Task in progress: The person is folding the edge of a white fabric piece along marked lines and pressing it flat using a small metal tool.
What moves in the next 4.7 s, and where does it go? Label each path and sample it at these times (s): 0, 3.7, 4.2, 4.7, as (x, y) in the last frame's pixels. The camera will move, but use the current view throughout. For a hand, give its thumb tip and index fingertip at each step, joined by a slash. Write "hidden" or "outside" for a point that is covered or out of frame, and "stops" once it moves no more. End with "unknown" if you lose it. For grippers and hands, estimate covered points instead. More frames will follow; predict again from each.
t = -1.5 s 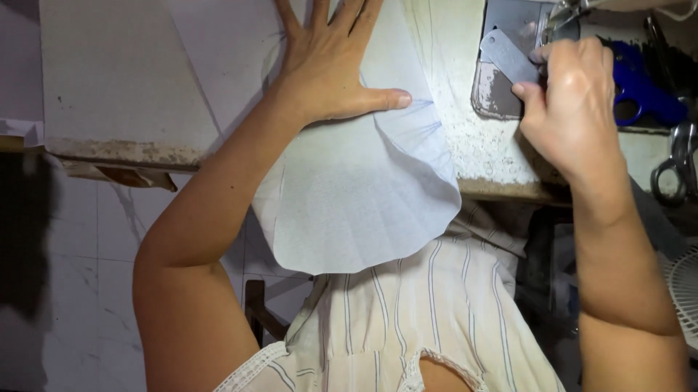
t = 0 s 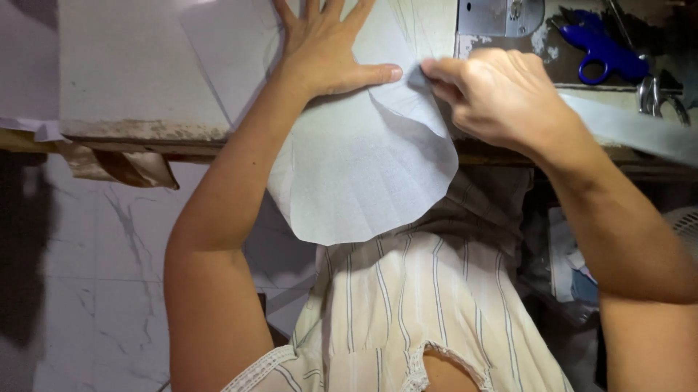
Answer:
white fabric piece: (349, 114) (373, 71) (341, 91) (370, 86)
right hand: (438, 82)/(426, 66) (427, 97)/(424, 101) (447, 43)/(450, 42) (410, 66)/(421, 21)

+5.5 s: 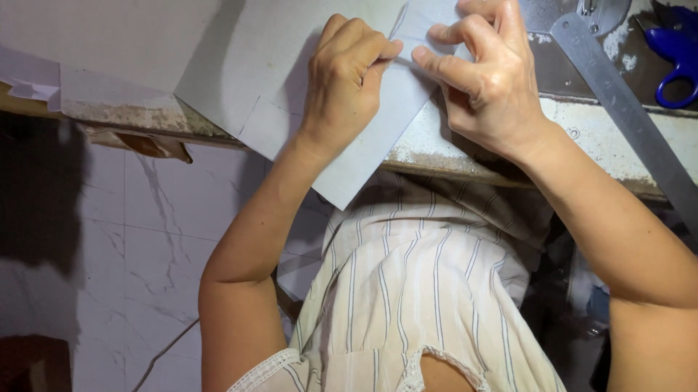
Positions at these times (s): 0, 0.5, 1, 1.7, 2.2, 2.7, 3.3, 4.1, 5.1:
white fabric piece: (395, 93) (392, 85) (392, 83) (391, 81) (399, 84) (405, 85) (405, 100) (384, 116) (398, 118)
steel ruler: (643, 136) (643, 136) (643, 136) (643, 136) (643, 136) (643, 136) (680, 177) (652, 137) (648, 169)
left hand: (382, 50)/(390, 58) (378, 56)/(392, 49) (362, 51)/(387, 57) (366, 54)/(389, 58) (376, 61)/(387, 54) (370, 79)/(391, 54) (391, 116)/(404, 77) (383, 132)/(390, 62) (379, 129)/(394, 89)
right hand: (439, 57)/(418, 53) (429, 54)/(415, 49) (440, 65)/(410, 54) (433, 63)/(409, 56) (448, 71)/(411, 50) (459, 57)/(424, 57) (551, 77)/(578, 29) (458, 126)/(430, 84) (474, 140)/(454, 105)

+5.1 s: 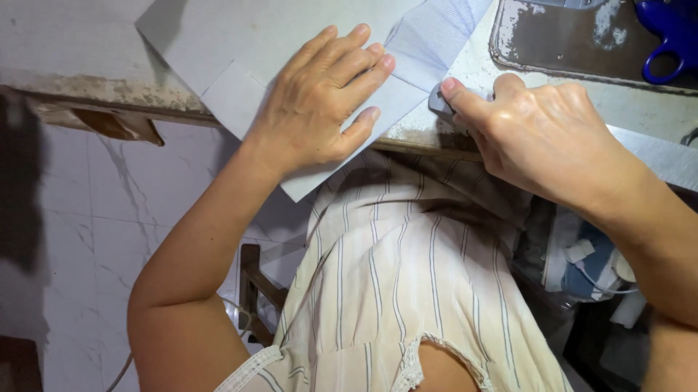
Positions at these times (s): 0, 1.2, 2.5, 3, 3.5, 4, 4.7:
white fabric piece: (395, 96) (405, 99) (404, 94) (406, 94) (407, 88) (403, 70) (410, 68)
steel ruler: (633, 150) (681, 146) (614, 101) stops
left hand: (374, 108)/(391, 64) (386, 112)/(400, 71) (393, 88)/(417, 75) (390, 87)/(414, 72) (381, 84)/(415, 69) (381, 76)/(415, 66) (384, 85)/(414, 70)
right hand: (471, 120)/(451, 83) (536, 82)/(537, 48) (437, 59)/(445, 8) (428, 61)/(422, 47) (435, 60)/(416, 50) (427, 58)/(415, 52) (443, 58)/(421, 43)

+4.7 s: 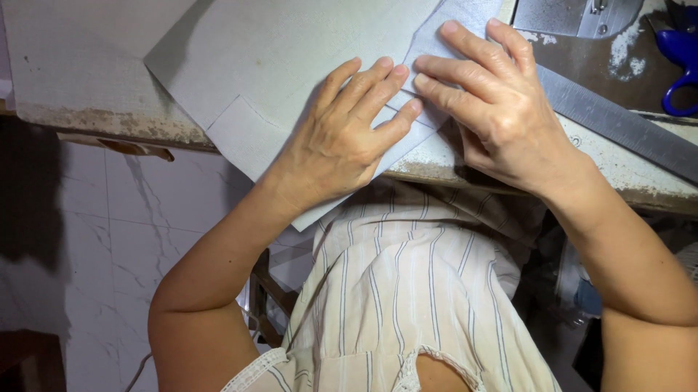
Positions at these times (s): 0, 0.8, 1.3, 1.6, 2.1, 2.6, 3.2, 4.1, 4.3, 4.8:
white fabric piece: (409, 103) (408, 99) (407, 100) (415, 116) (426, 111) (424, 108) (422, 113) (419, 106) (416, 104) (413, 102)
left hand: (382, 119)/(413, 106) (380, 119)/(415, 106) (387, 118)/(411, 108) (381, 123)/(419, 83) (398, 126)/(423, 88) (397, 126)/(423, 86) (397, 125)/(422, 86) (387, 129)/(405, 103) stops
right hand: (443, 94)/(420, 80) (444, 101)/(421, 87) (443, 104)/(420, 88) (453, 102)/(417, 81) (462, 121)/(447, 99) (458, 123)/(443, 107) (459, 124)/(446, 100) (455, 112)/(446, 104) (449, 117)/(437, 93) (438, 116)/(432, 91)

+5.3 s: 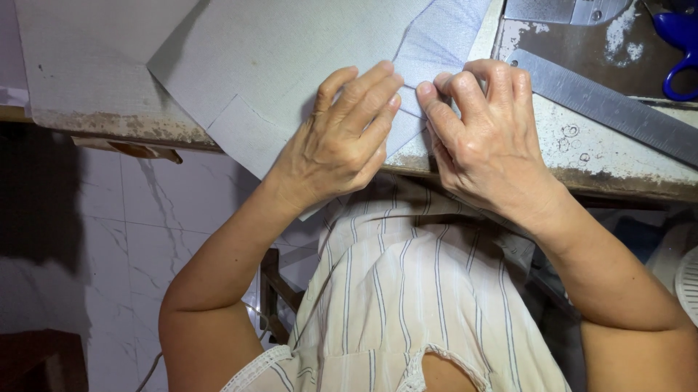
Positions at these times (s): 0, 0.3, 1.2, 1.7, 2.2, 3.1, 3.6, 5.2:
white fabric piece: (408, 96) (407, 98) (424, 104) (423, 106) (408, 116) (405, 108) (398, 114) (422, 103)
steel ruler: (628, 114) (628, 114) (674, 143) (697, 157) (650, 117) (692, 169) (615, 159) outside
left hand: (380, 130)/(395, 102) (378, 135)/(395, 108) (392, 140)/(418, 93) (391, 139)/(416, 94) (386, 144)/(405, 96) (385, 147)/(393, 104) (383, 150)/(380, 119) (405, 142)/(418, 112)
right hand: (428, 113)/(424, 84) (428, 114)/(424, 84) (541, 89)/(528, 63) (561, 82)/(562, 56) (464, 103)/(440, 67) (500, 129)/(470, 79) (427, 107)/(414, 69) (567, 75)/(566, 47)

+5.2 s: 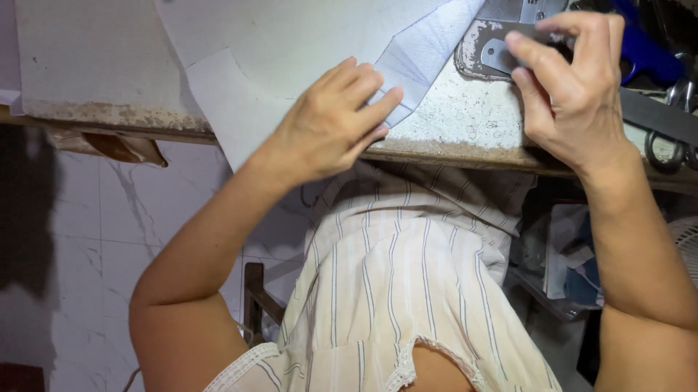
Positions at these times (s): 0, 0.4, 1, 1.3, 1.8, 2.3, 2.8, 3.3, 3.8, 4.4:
white fabric piece: (398, 85) (395, 82) (399, 76) (405, 77) (397, 80) (387, 79) (388, 74) (387, 72) (387, 72) (396, 93)
steel ruler: (643, 111) (620, 98) (588, 81) stops
left hand: (385, 122)/(395, 92) (378, 119)/(391, 93) (375, 119)/(389, 91) (377, 124)/(391, 91) (377, 126)/(391, 91) (377, 116)/(388, 88) (372, 118)/(391, 91) (377, 115)/(392, 88) (376, 114)/(393, 88) (384, 119)/(395, 60)
right hand: (520, 59)/(516, 33) (431, 25)/(425, 25) (424, 26)/outside (417, 74)/(445, 17) (410, 73)/(410, 47) (414, 68)/(403, 61) (417, 66)/(404, 54) (418, 67)/(404, 55) (415, 68)/(408, 61) (429, 78)/(409, 59)

